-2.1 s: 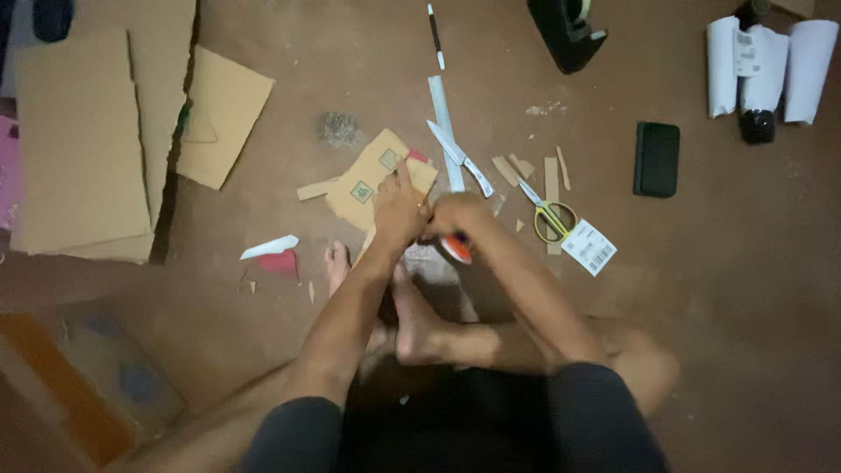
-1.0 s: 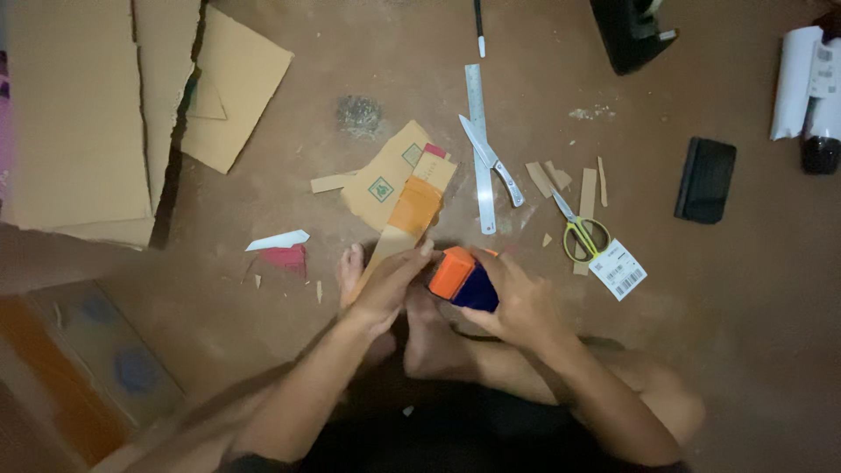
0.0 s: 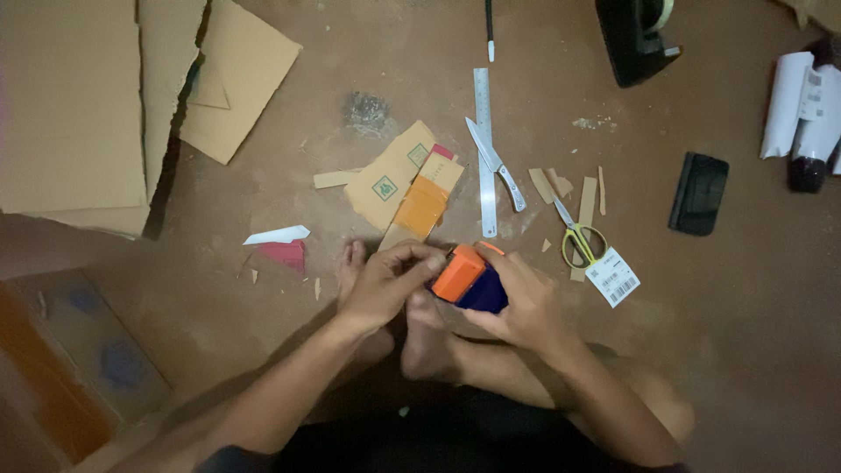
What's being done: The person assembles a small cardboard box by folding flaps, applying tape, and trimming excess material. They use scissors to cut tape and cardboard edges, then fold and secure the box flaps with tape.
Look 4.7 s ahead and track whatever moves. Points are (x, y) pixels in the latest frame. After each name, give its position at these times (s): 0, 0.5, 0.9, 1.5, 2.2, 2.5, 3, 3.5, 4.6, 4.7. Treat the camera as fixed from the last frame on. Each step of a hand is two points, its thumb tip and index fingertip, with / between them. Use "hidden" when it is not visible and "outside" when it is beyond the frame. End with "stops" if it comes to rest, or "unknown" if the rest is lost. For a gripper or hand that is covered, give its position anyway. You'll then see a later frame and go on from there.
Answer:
taped triangular cardboard box: (411, 223) (411, 223) (411, 223) (411, 223) (406, 221) (415, 225) (441, 193) (448, 186) (471, 387) outside
orange and blue tape dispenser: (472, 279) (469, 279) (468, 278) (475, 222) (471, 202) (478, 208) (478, 216) (486, 234) (500, 286) (500, 286)
left hand: (434, 262)/(444, 260) (406, 239)/(432, 249) (425, 252)/(437, 256) (404, 165)/(402, 169) (420, 156)/(433, 164) (416, 162)/(404, 151) (449, 189)/(437, 149) (460, 192)/(431, 145) (448, 378)/(419, 269) (459, 448)/(413, 304)
right hand: (464, 311)/(480, 248) (454, 306)/(480, 246) (454, 305)/(478, 248) (473, 251)/(492, 209) (471, 227)/(488, 188) (478, 234)/(491, 184) (476, 242)/(486, 179) (468, 248)/(471, 210) (462, 359)/(463, 308) (448, 402)/(464, 353)

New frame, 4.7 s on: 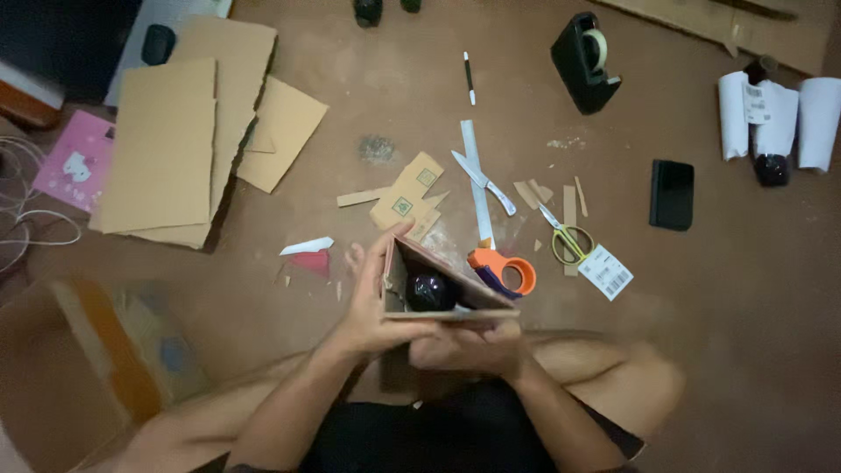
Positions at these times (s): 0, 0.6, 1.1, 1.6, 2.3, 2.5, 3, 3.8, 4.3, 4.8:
taped triangular cardboard box: (435, 286) (445, 469) outside outside (404, 316) (461, 334) (483, 335) (476, 384) (466, 363) (488, 352)
yellow-handled scissors: (565, 236) (565, 236) (565, 236) (565, 236) (565, 236) (565, 236) (559, 246) (563, 341) (552, 350) (602, 376)
white barcode label: (606, 272) (606, 272) (606, 272) (606, 272) (590, 281) (608, 297) (615, 285) (601, 279) stops
left hand: (442, 334)/(400, 220) (441, 444)/(432, 315) outside/(473, 415) (450, 443)/(457, 389) (404, 276)/(413, 249) (463, 302)/(467, 279) (460, 373)/(434, 266) (459, 405)/(470, 315) (457, 443)/(447, 337) (415, 358)/(447, 310)
right hand: (442, 334)/(452, 289) outside outside outside/(473, 471) (600, 255)/(604, 247) (567, 261)/(570, 246) (563, 260)/(567, 239) (505, 332)/(507, 314) (495, 359)/(514, 336) (508, 378)/(534, 357)

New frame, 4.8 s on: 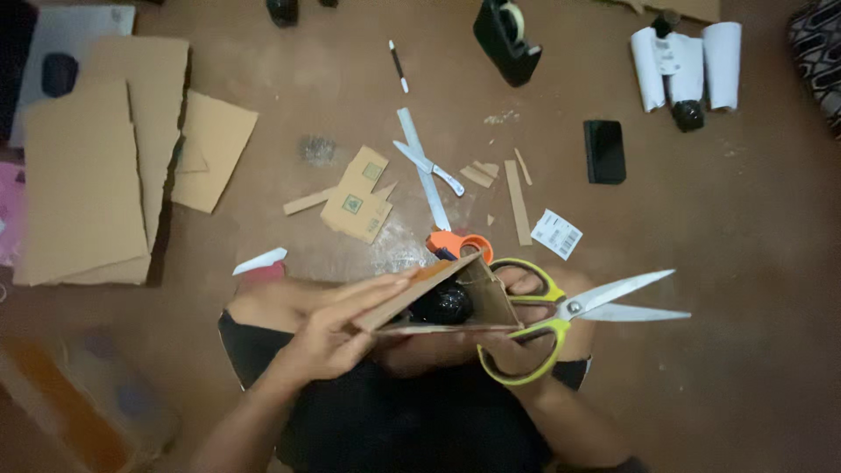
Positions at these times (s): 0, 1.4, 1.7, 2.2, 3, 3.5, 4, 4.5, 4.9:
taped triangular cardboard box: (440, 302) (352, 201) (349, 181) (360, 194) (358, 204) (356, 204) (371, 202) (437, 256) (415, 257)
yellow-handled scissors: (559, 313) (529, 291) (515, 363) (483, 351) (455, 358) (456, 363) (470, 356) (547, 192) (528, 210)
left hand: (381, 331)/(402, 278) (296, 202)/(337, 167) (282, 182)/(332, 146) (290, 189)/(355, 160) (309, 193)/(357, 160) (302, 198)/(366, 164) (325, 195)/(372, 165) (401, 264)/(440, 229) (390, 276)/(343, 230)
right hand: (472, 332)/(492, 305) (509, 320)/(486, 302) (532, 388)/(521, 401) (472, 357)/(496, 410) (432, 366)/(465, 415) (431, 371)/(463, 413) (457, 365)/(482, 413) (492, 255)/(500, 196) (477, 245)/(498, 219)

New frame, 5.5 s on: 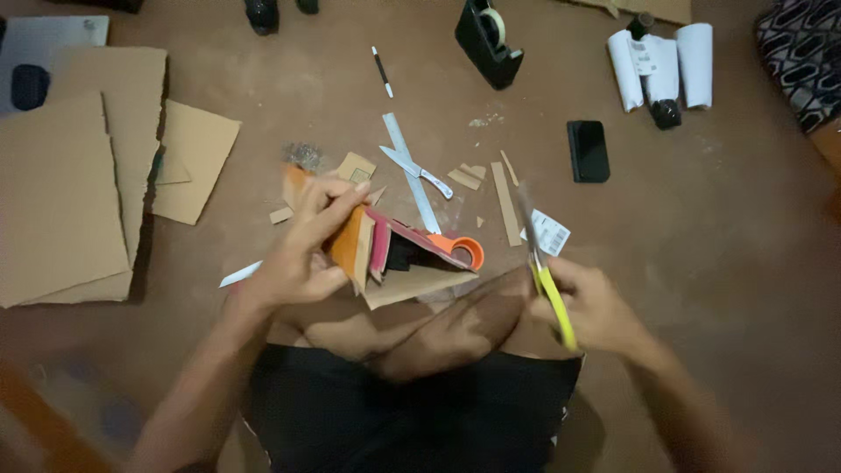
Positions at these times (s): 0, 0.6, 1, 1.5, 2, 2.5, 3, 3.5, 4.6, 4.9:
taped triangular cardboard box: (374, 247) (378, 267) (374, 269) (363, 262) (349, 269) (360, 287) (383, 253) (399, 283) (339, 373) (333, 372)
yellow-handled scissors: (543, 273) (539, 360) (525, 362) (502, 342) (501, 340) (516, 360) (619, 273) (574, 244) (540, 362) (536, 369)
left hand: (348, 262)/(366, 186) (346, 283)/(388, 214) (343, 287)/(384, 224) (339, 276)/(323, 204) (335, 291)/(323, 245) (346, 312)/(326, 228) (370, 293)/(353, 183) (374, 319)/(376, 222) (329, 346)/(390, 304) (326, 345)/(391, 308)
right hand: (528, 306)/(529, 293) (526, 418)/(580, 400) (512, 400)/(556, 410) (505, 383)/(536, 353) (505, 370)/(551, 359) (487, 401)/(421, 376) (607, 332)/(627, 302) (579, 297)/(617, 219) (528, 412)/(598, 399) (528, 424)/(612, 413)

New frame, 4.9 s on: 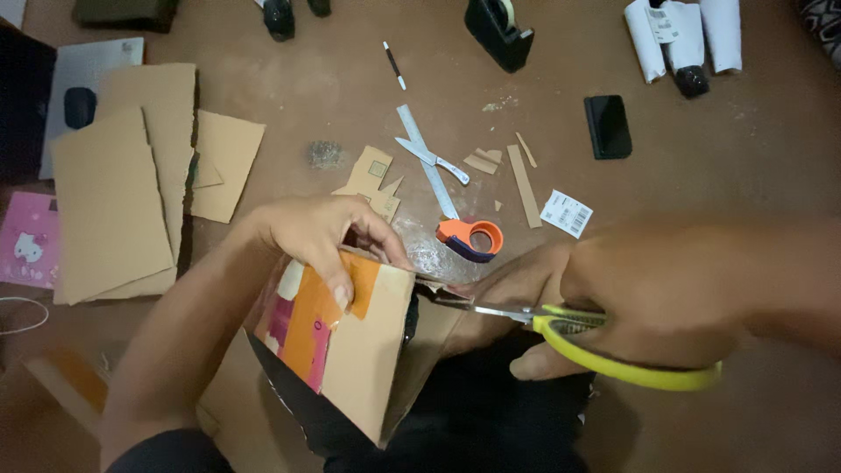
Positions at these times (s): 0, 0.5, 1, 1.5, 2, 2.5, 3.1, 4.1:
taped triangular cardboard box: (352, 335) (346, 342) (352, 345) (353, 337) (357, 349) (351, 350) (351, 283) (432, 315)
yellow-handled scissors: (545, 319) (542, 334) (541, 331) (547, 324) (539, 341) (533, 341) (684, 225) (371, 236)
left hand: (343, 308)/(406, 276) (336, 315)/(402, 275) (342, 320)/(404, 279) (347, 308)/(409, 276) (355, 317)/(412, 286) (349, 322)/(406, 283) (350, 207)/(410, 191) (379, 320)/(434, 246)
right hand: (538, 371)/(625, 359) (539, 375)/(611, 366) (539, 367)/(562, 350) (535, 359)/(625, 361) (528, 368)/(611, 386) (530, 380)/(590, 381) (655, 248)/(670, 250) (417, 241)/(416, 201)

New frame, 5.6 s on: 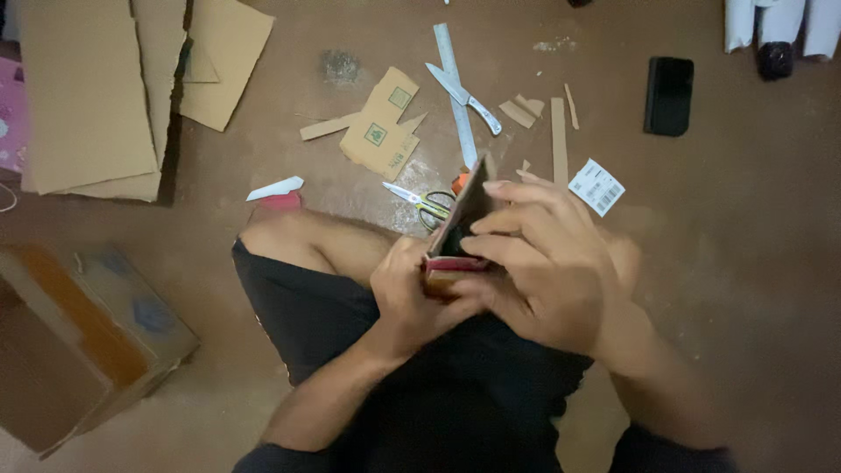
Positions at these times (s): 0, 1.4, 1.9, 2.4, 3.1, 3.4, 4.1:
taped triangular cardboard box: (460, 243) (479, 247) (488, 249) (503, 246) (530, 229) (478, 192) (427, 99)
left hand: (489, 283)/(443, 246) (457, 310)/(469, 260) (489, 262)/(507, 248) (504, 295)/(506, 275) (489, 291)/(458, 242) (435, 225)/(503, 203) (380, 134)/(447, 76)
right hand: (452, 288)/(465, 245) (480, 288)/(480, 280) (539, 258)/(535, 253) (535, 287)/(528, 277) (560, 275)/(566, 268) (535, 271)/(544, 270) (591, 274)/(621, 255)

